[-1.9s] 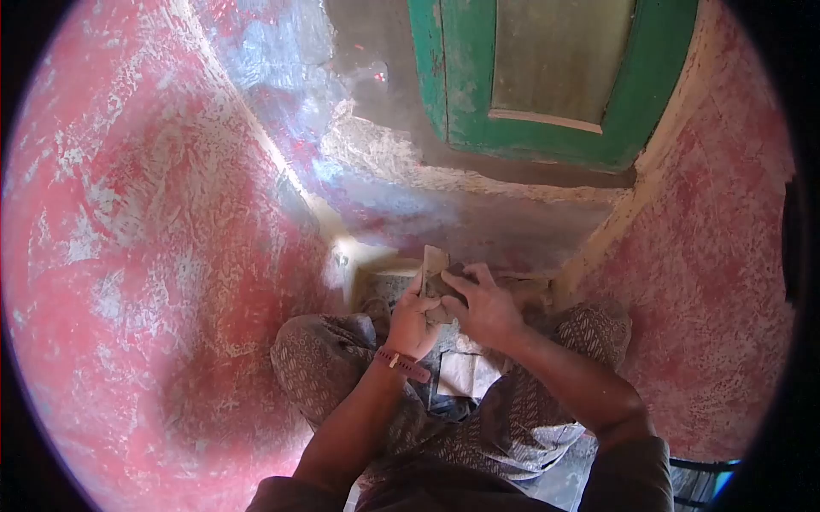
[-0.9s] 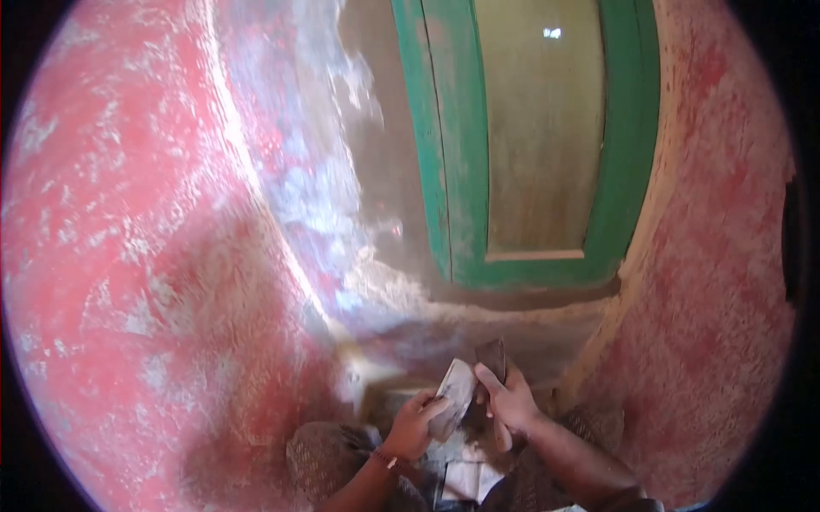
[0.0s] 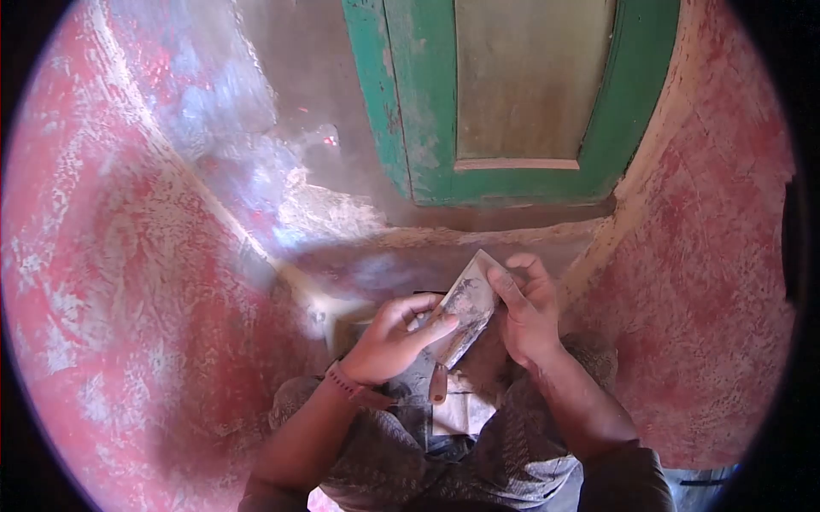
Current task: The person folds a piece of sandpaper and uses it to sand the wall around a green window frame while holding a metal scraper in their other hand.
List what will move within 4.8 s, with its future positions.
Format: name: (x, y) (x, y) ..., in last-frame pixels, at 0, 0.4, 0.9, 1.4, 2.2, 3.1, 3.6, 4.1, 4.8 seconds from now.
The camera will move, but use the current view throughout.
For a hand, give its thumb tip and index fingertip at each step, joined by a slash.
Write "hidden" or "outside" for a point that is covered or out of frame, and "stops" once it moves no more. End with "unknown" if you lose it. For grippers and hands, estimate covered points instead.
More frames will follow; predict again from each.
folded sandpaper: (466, 305) (460, 273) (460, 270) (477, 268) (442, 296) (452, 293) stops
metal scraper with wooden handle: (442, 358) (433, 339) (418, 322) (423, 323) (435, 349) (437, 337) (443, 340) (441, 336) (436, 337)
left hand: (453, 319)/(456, 316) (432, 293)/(438, 291) (448, 304)/(443, 307) (449, 292)/(440, 310) (432, 298)/(444, 295) (435, 298)/(451, 290) (447, 300)/(455, 294) (438, 290)/(444, 298) (434, 289)/(442, 291)
right hand: (496, 272)/(499, 259) (466, 280)/(502, 227) (471, 288)/(516, 238) (484, 285)/(486, 269) (458, 341)/(459, 319) (456, 314)/(466, 299) (472, 291)/(466, 274) (464, 291)/(460, 274) (451, 309)/(465, 277)

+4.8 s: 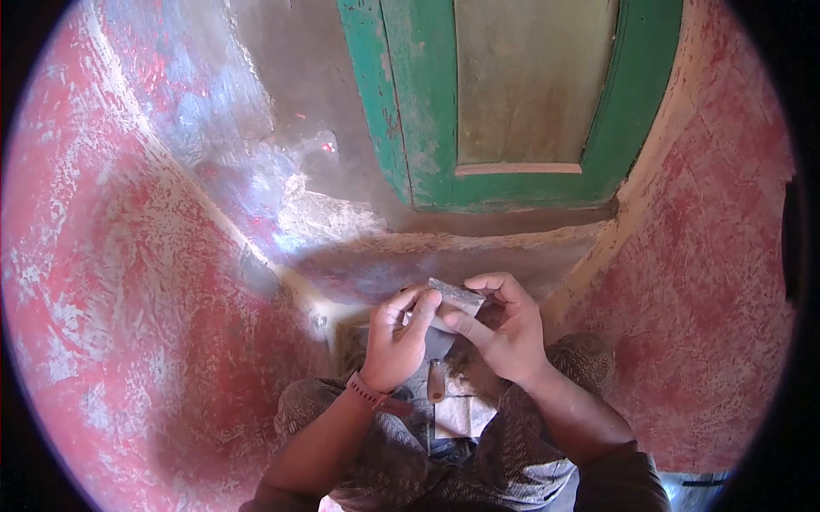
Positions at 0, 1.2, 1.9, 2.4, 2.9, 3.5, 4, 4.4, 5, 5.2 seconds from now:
folded sandpaper: (455, 302) (452, 293) (474, 297) (476, 297) (459, 308) (453, 311) (456, 327) (451, 342) (460, 356) (457, 356)
metal scraper with wooden handle: (437, 344) (431, 345) (457, 355) (432, 347) (443, 381) (430, 377) (422, 376) (423, 382) (418, 388) (416, 389)
left hand: (435, 296)/(444, 298) (422, 290)/(444, 297) (447, 305)/(471, 323) (411, 307)/(417, 307) (469, 328)/(462, 299) (438, 306)/(435, 317) (440, 315)/(422, 329) (438, 330)/(431, 328) (450, 345)/(446, 329) (449, 346)/(442, 333)
right hand: (452, 317)/(466, 284) (453, 329)/(471, 285) (487, 301)/(485, 271) (505, 272)/(470, 275) (490, 282)/(472, 283) (470, 299)/(456, 286) (478, 306)/(463, 309) (471, 335)/(459, 330) (481, 362)/(474, 351) (476, 369)/(461, 345)

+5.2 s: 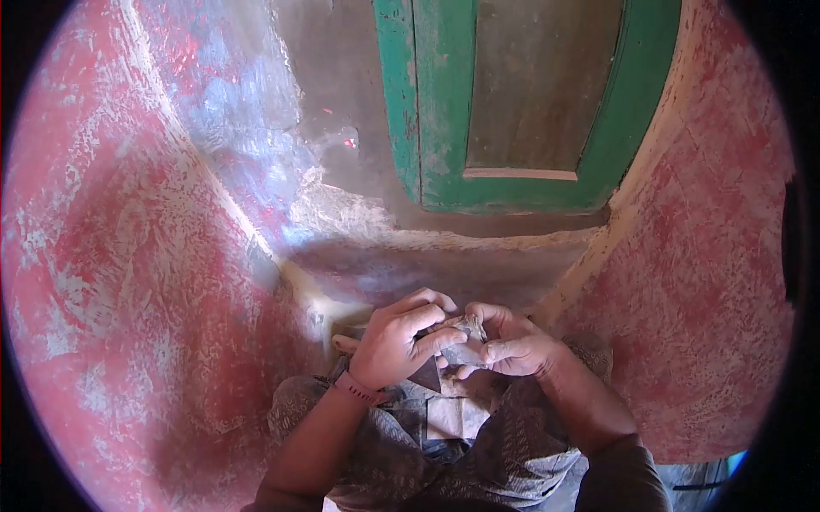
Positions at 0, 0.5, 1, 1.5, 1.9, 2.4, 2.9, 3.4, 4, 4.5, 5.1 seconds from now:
folded sandpaper: (464, 342) (499, 237) (495, 231) (493, 230) (491, 229) (496, 232) (511, 230) (517, 231) (517, 231) (523, 230) (527, 231)
metal scraper with wooden handle: (424, 375) (413, 360) (439, 368) (446, 375) (424, 368) (419, 372) (408, 368) stops
left hand: (456, 333)/(450, 321) (446, 324)/(431, 287) (483, 339)/(475, 310) (488, 350)/(485, 321) (466, 336)/(465, 313) (464, 344)/(463, 325) (452, 340)/(450, 318) (458, 337)/(456, 316) (450, 333)/(448, 309) (451, 335)/(448, 312) (457, 333)/(452, 313)
right hand: (483, 352)/(468, 332) (511, 257)/(506, 244) (513, 251)/(494, 233) (511, 251)/(493, 233) (508, 250)/(490, 230) (512, 253)/(495, 234) (527, 251)/(510, 234) (533, 251)/(517, 233) stops

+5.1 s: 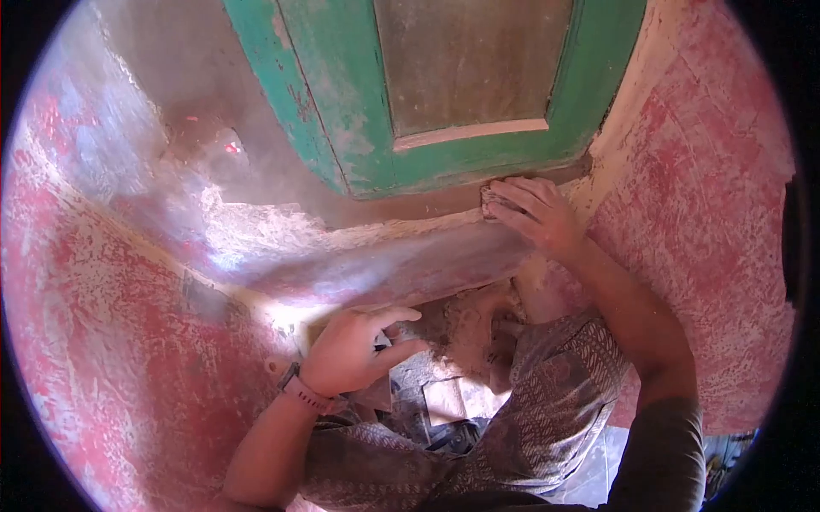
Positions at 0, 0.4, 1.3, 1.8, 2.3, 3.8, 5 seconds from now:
folded sandpaper: (493, 200) (439, 207) (484, 202) (459, 204) (462, 206) (440, 209) (477, 202)
metal scraper with wooden handle: (375, 394) (387, 391) (373, 371) (359, 362) (404, 356) (342, 291) (360, 279)
left hand: (425, 348)/(416, 321) (433, 350)/(428, 319) (406, 320)/(405, 303) (270, 299)/(321, 328) (357, 344)/(379, 330) (379, 304)/(344, 271) (386, 301)/(352, 260)
right hand: (509, 223)/(487, 206) (466, 229)/(436, 212) (506, 225)/(483, 207) (481, 232)/(453, 214) (481, 232)/(455, 215) (467, 230)/(439, 211) (496, 225)/(473, 207)

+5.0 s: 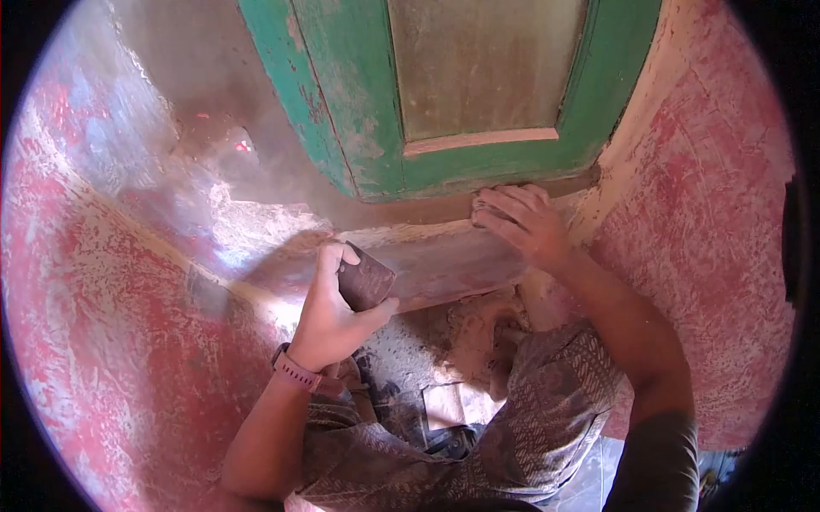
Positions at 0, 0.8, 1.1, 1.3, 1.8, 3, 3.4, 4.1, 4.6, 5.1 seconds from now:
folded sandpaper: (484, 209) (445, 214) (482, 209) (449, 212) (456, 209) (430, 213) (458, 213) (453, 211) (561, 210) (473, 312)
metal scraper with wooden handle: (365, 282) (385, 267) (367, 257) (372, 255) (369, 261) (368, 266) (366, 270) (388, 271) (383, 281) (441, 346)
left hand: (390, 304)/(358, 262) (400, 284)/(373, 244) (386, 275)/(356, 236) (387, 273)/(363, 235) (388, 280)/(360, 241) (384, 286)/(357, 246) (384, 285)/(355, 247) (398, 289)/(377, 249) (407, 294)/(382, 241) (460, 363)/(463, 295)
right hand: (503, 233)/(480, 214) (471, 236)/(444, 218) (502, 230)/(482, 214) (471, 237)/(447, 220) (477, 234)/(454, 216) (457, 236)/(426, 219) (481, 234)/(456, 217) (474, 235)/(453, 219) (550, 230)/(566, 196) (485, 308)/(476, 289)

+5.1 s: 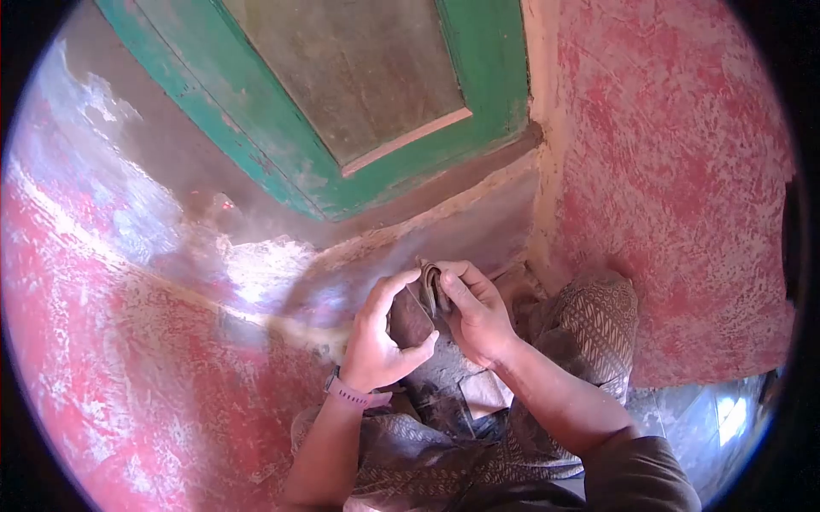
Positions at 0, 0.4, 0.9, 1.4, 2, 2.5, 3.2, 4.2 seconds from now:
folded sandpaper: (433, 287) (443, 259) (498, 169) (498, 162) (478, 173) (460, 181) (471, 175) (499, 160)
metal scraper with wooden handle: (409, 320) (406, 325) (438, 304) (470, 279) stops
left hand: (433, 333)/(415, 273) (427, 340)/(413, 273) (450, 321)/(445, 262) (471, 297)/(477, 234) (477, 299)/(477, 237) (472, 291)/(463, 229) (477, 288)/(468, 227) (479, 291)/(467, 230)
right hand: (440, 280)/(433, 267) (441, 269)/(440, 251) (487, 181)/(503, 164) (485, 179)/(499, 162) (469, 194)/(477, 174) (453, 204)/(458, 184) (462, 199)/(469, 177) (487, 175)/(498, 157)

